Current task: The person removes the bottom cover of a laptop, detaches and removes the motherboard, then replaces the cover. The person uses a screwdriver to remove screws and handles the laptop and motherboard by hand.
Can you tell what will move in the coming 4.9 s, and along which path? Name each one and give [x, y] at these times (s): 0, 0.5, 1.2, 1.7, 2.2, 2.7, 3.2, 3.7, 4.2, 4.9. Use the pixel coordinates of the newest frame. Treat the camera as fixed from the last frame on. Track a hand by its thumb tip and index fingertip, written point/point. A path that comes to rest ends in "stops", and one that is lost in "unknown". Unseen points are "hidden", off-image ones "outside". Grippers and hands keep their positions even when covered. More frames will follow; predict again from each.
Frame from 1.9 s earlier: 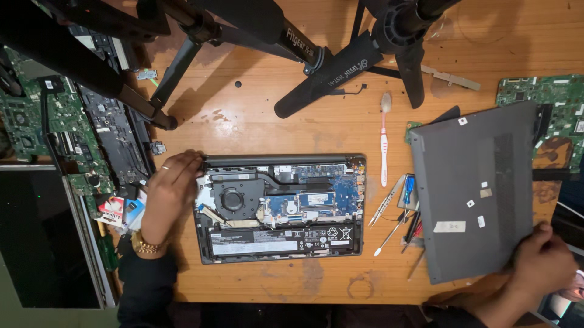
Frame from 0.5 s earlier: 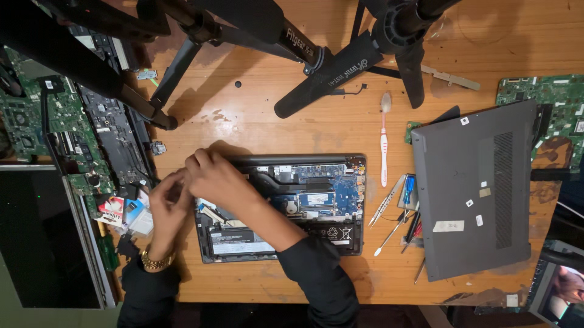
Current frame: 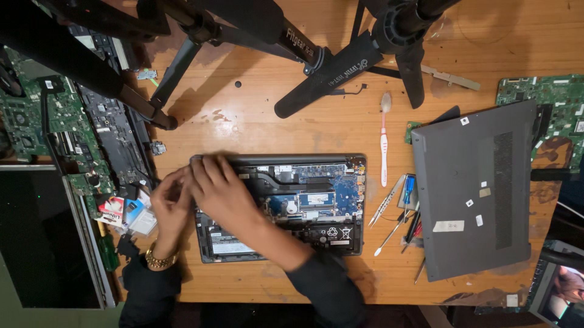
gray laptop bottom cover: [474, 190] [474, 190] [476, 188] [475, 188] [467, 199] [452, 196] [456, 187] stops
screwdriver with flag-patterned handle: [421, 269] [421, 269] hidden hidden [425, 263] [403, 245] [465, 289] [194, 165] [174, 131] [145, 144]
right hand: [203, 189]/[197, 169] [434, 277]/[438, 284] [390, 217]/[397, 212] [423, 246]/[427, 252] [423, 288]/[420, 282] [421, 293]/[412, 290] [393, 304]/[388, 297] [195, 181]/[196, 174] [188, 171]/[191, 156] [187, 168]/[182, 159]

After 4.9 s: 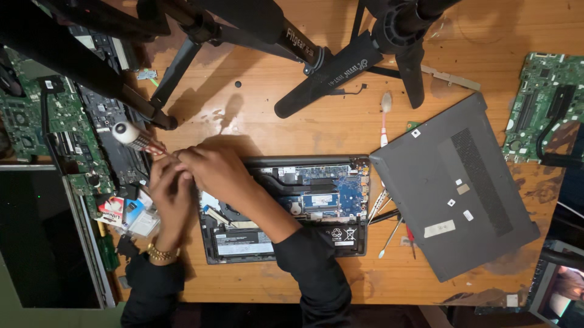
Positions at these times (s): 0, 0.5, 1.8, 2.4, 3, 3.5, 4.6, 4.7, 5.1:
screwdriver with flag-patterned handle: [144, 143] [161, 144] [134, 162] [129, 161] [127, 154] [134, 153] [110, 158] [116, 159] [115, 151]
left hand: [187, 174]/[187, 166] [192, 170]/[190, 170] [176, 168]/[176, 165] [178, 170]/[183, 164] [182, 169]/[184, 162] stops
right hand: [187, 168]/[182, 158] [173, 168]/[168, 142] [169, 167]/[164, 159] [175, 169]/[166, 161] [181, 161]/[166, 153] [182, 166]/[174, 159] [171, 169]/[162, 158] [163, 170]/[163, 162] [171, 164]/[155, 155]

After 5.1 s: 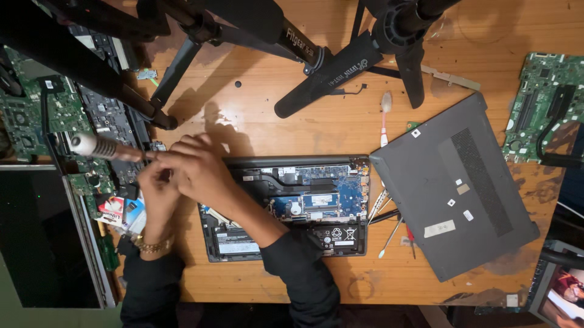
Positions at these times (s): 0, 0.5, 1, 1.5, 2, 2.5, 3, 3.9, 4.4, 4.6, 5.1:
screwdriver with flag-patterned handle: [114, 150] [105, 149] [106, 147] [124, 145] [143, 133] [147, 123] [176, 234] [334, 237] [333, 246] [332, 250] [331, 244]
left hand: [181, 167]/[180, 164] [183, 169]/[183, 169] [182, 165]/[180, 161] [178, 164]/[181, 162] [185, 166]/[185, 158] [185, 170]/[184, 159] [168, 177]/[179, 168] [196, 169]/[196, 158] [197, 173]/[188, 161] [197, 173]/[188, 167] [195, 169]/[189, 147]
right hand: [170, 164]/[154, 155] [171, 165]/[161, 157] [171, 164]/[163, 156] [171, 166]/[173, 158] [191, 159]/[174, 151] [189, 158]/[178, 151] [228, 211]/[214, 212] [333, 260]/[370, 232] [334, 259]/[371, 239] [339, 259]/[371, 243] [331, 263]/[362, 247]

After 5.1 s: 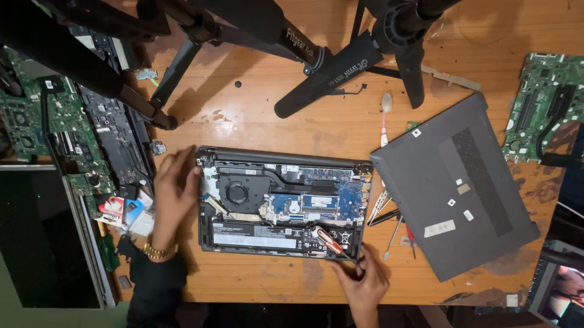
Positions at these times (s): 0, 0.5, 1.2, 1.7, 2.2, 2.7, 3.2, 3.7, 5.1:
laptop with exposed internals: [282, 204] [282, 208] [283, 215] [287, 220] [286, 214] [286, 220] [288, 217] [288, 217] [284, 209]
screwdriver with flag-patterned handle: [332, 244] [322, 265] [335, 296] [361, 294] [362, 289] [358, 306] [341, 275] [342, 273] [177, 289]
left hand: [196, 169]/[190, 147] [194, 161]/[196, 147] [197, 154]/[206, 146] [185, 191]/[206, 158] [193, 177]/[206, 157] [192, 174]/[205, 156] [194, 185]/[205, 157] [194, 194]/[205, 157] [206, 182]/[206, 159]
right hand: [332, 262]/[363, 247] [338, 269]/[367, 256] [362, 287]/[386, 268] [398, 283]/[415, 255] [387, 272]/[419, 243] [384, 290]/[405, 257] [357, 269]/[381, 255] [360, 270]/[383, 258] [205, 268]/[211, 254]

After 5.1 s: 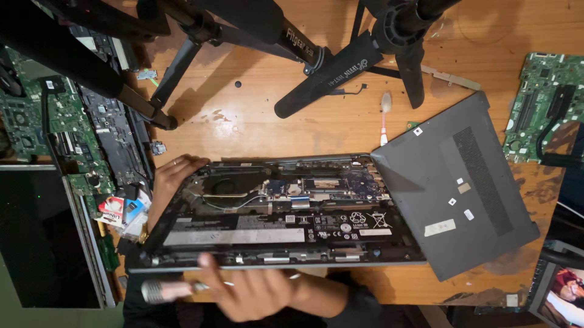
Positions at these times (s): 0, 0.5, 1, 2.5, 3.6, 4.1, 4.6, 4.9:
laptop with exposed internals: [283, 210] [282, 210] [286, 221] [289, 220] [285, 214] stops
screwdriver with flag-patterned handle: [175, 291] [154, 293] [207, 320] [239, 311] [189, 321] [199, 322] stops
left hand: [205, 183]/[205, 160] [206, 185]/[207, 161] [186, 175]/[204, 159] [187, 181]/[196, 169] [186, 183]/[202, 160] [188, 175]/[199, 159] [193, 172]/[196, 161] [192, 174]/[200, 164]
right hand: [204, 270]/[210, 255] [218, 255]/[214, 248] [236, 279]/[242, 284] [256, 279]/[271, 291] [222, 278]/[229, 270] [225, 292]/[234, 281] [225, 283]/[235, 277] [220, 279]/[228, 275]

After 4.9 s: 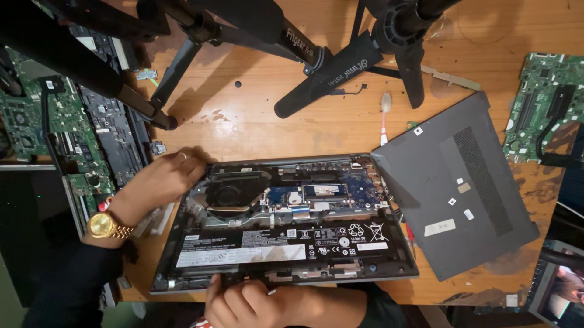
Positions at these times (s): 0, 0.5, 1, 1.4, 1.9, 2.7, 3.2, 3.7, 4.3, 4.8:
screwdriver with flag-patterned handle: [201, 323] [192, 323] [182, 322] [197, 325] [159, 305] [207, 312] [222, 301] [217, 312] [235, 294] [425, 213]
left hand: [192, 176]/[200, 166] [186, 175]/[198, 163] [203, 183]/[215, 166] [189, 175]/[201, 168] [199, 185]/[203, 169] [187, 173]/[197, 163] [189, 177]/[195, 162] [173, 176]/[183, 168] [199, 197]/[192, 192] [199, 196]/[197, 196]
right hand: [220, 280]/[228, 277] [224, 290]/[230, 287] [213, 270]/[222, 263] [210, 288]/[220, 276] [207, 274]/[226, 268] [236, 286]/[235, 282] [241, 285]/[243, 277] [243, 288]/[236, 282] [251, 277]/[252, 267] [426, 254]/[429, 247]

